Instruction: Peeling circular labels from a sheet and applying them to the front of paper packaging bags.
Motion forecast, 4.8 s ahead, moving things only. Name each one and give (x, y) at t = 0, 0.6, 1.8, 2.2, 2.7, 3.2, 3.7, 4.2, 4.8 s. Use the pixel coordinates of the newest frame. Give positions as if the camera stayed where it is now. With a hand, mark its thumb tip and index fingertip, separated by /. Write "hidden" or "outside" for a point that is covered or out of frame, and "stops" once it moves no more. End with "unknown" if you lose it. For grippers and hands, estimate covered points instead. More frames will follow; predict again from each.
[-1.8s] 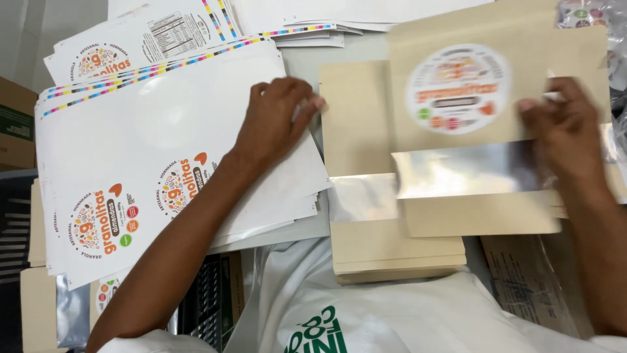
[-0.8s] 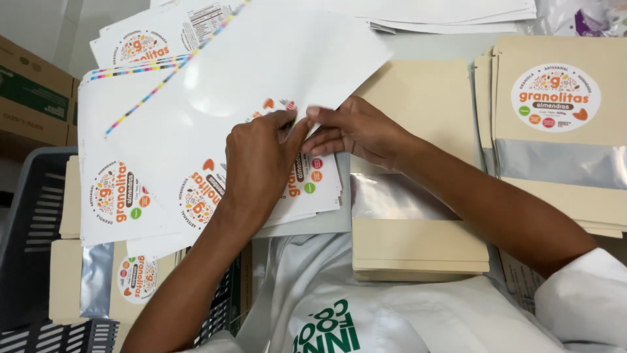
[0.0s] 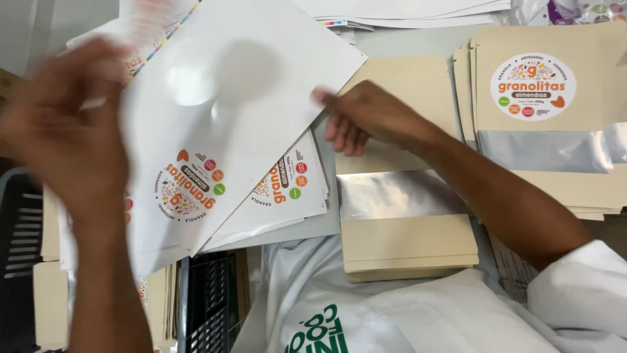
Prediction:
kraft paper bag with foil window: (402, 160) (402, 160) (518, 116) (550, 116) stops
white label backing sheet: (216, 123) (218, 115) (204, 103) (211, 98) (344, 80) (399, 29) outside outside outside
round granolitas label: (150, 15) (394, 118) (500, 81) (537, 86) stops
round granolitas label: (189, 185) (190, 186) (183, 178) (196, 173) (292, 130) (302, 91) outside (384, 113) (384, 117)
left hand: (118, 60)/(112, 48) (360, 144)/(364, 124) (310, 110)/(283, 53) (286, 70)/(287, 86) (334, 136)/(308, 107) (311, 109)/(318, 104) outside (354, 141)/(358, 123) (347, 141)/(348, 136)
right hand: (315, 94)/(327, 140) (423, 100)/(431, 117) (574, 90)/(589, 85) (469, 101)/(459, 99) (367, 116)/(350, 140) (347, 111)/(343, 103) outside (414, 87)/(424, 102) (405, 89)/(431, 98)

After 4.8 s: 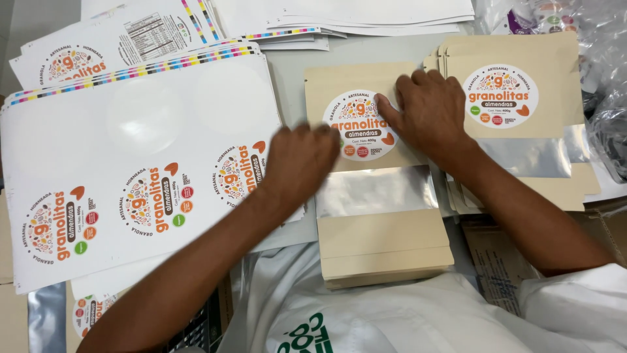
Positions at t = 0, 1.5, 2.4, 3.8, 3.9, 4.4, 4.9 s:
kraft paper bag with foil window: hidden (369, 163) (369, 163) (386, 156) (426, 135) (499, 121) (499, 121)
white label backing sheet: (147, 162) (161, 168) (164, 167) (164, 167) (164, 167) (154, 170) (180, 127)
round granolitas label: (362, 126) (489, 94) (489, 94) (489, 94) (489, 94) hidden hidden
round granolitas label: (241, 174) (268, 159) (287, 106) (379, 125) (418, 99) (490, 86) (490, 86)
round granolitas label: (157, 200) (174, 198) (160, 195) (160, 195) (160, 195) (167, 196) (194, 135)
round granolitas label: (61, 226) (82, 230) (85, 235) (85, 235) (85, 235) (80, 236) (131, 222)
left hand: (327, 149)/(328, 144) (304, 190)/(299, 177) (246, 126)/(230, 100) (329, 91)/(321, 73) (325, 143)/(310, 70) (300, 168)/(285, 179) (251, 138)/(229, 127)
right hand: (381, 96)/(407, 106) (305, 174)/(297, 180) (382, 99)/(350, 149) (434, 143)/(441, 141) (478, 121)/(492, 117) (440, 106)/(441, 96) (258, 135)/(253, 144)

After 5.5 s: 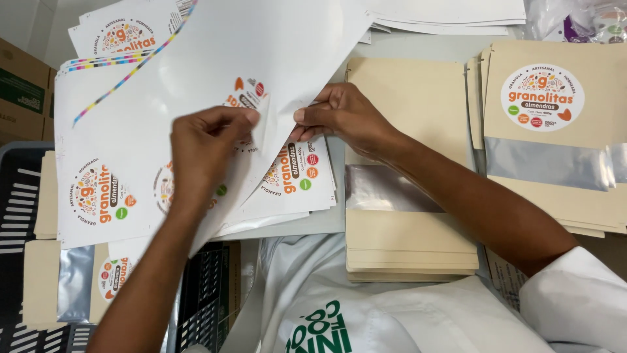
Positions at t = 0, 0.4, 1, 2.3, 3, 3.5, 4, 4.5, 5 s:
kraft paper bag with foil window: (409, 157) (409, 157) (409, 157) (409, 157) (409, 157) (409, 157) (409, 157) (422, 144) (549, 131)
white label backing sheet: (225, 98) (213, 103) (230, 61) outside (430, 9) stops
white label backing sheet: (103, 162) (103, 162) (103, 162) (103, 162) (103, 162) (103, 162) (103, 162) (103, 162) (209, 135)
round granolitas label: (240, 110) (233, 103) (264, 89) hidden (429, 4) stops
round granolitas label: (171, 186) (201, 185) (244, 152) (223, 1) (407, 117) (403, 118) (391, 124) (421, 115) (541, 99)
left hand: (254, 115)/(254, 114) (206, 90)/(206, 92) (286, 172)/(241, 116) outside (372, 139)/(381, 124) (374, 142)/(380, 134) (356, 98)/(349, 62) (359, 80)/(356, 52) (320, 182)/(320, 173)
right hand: (295, 118)/(288, 112) (302, 101)/(296, 93) (288, 85)/(293, 89) outside/(394, 5) (452, 104)/(445, 125) (442, 106)/(450, 119) (383, 135)/(377, 101) (478, 138)/(489, 146) (492, 116)/(478, 118)

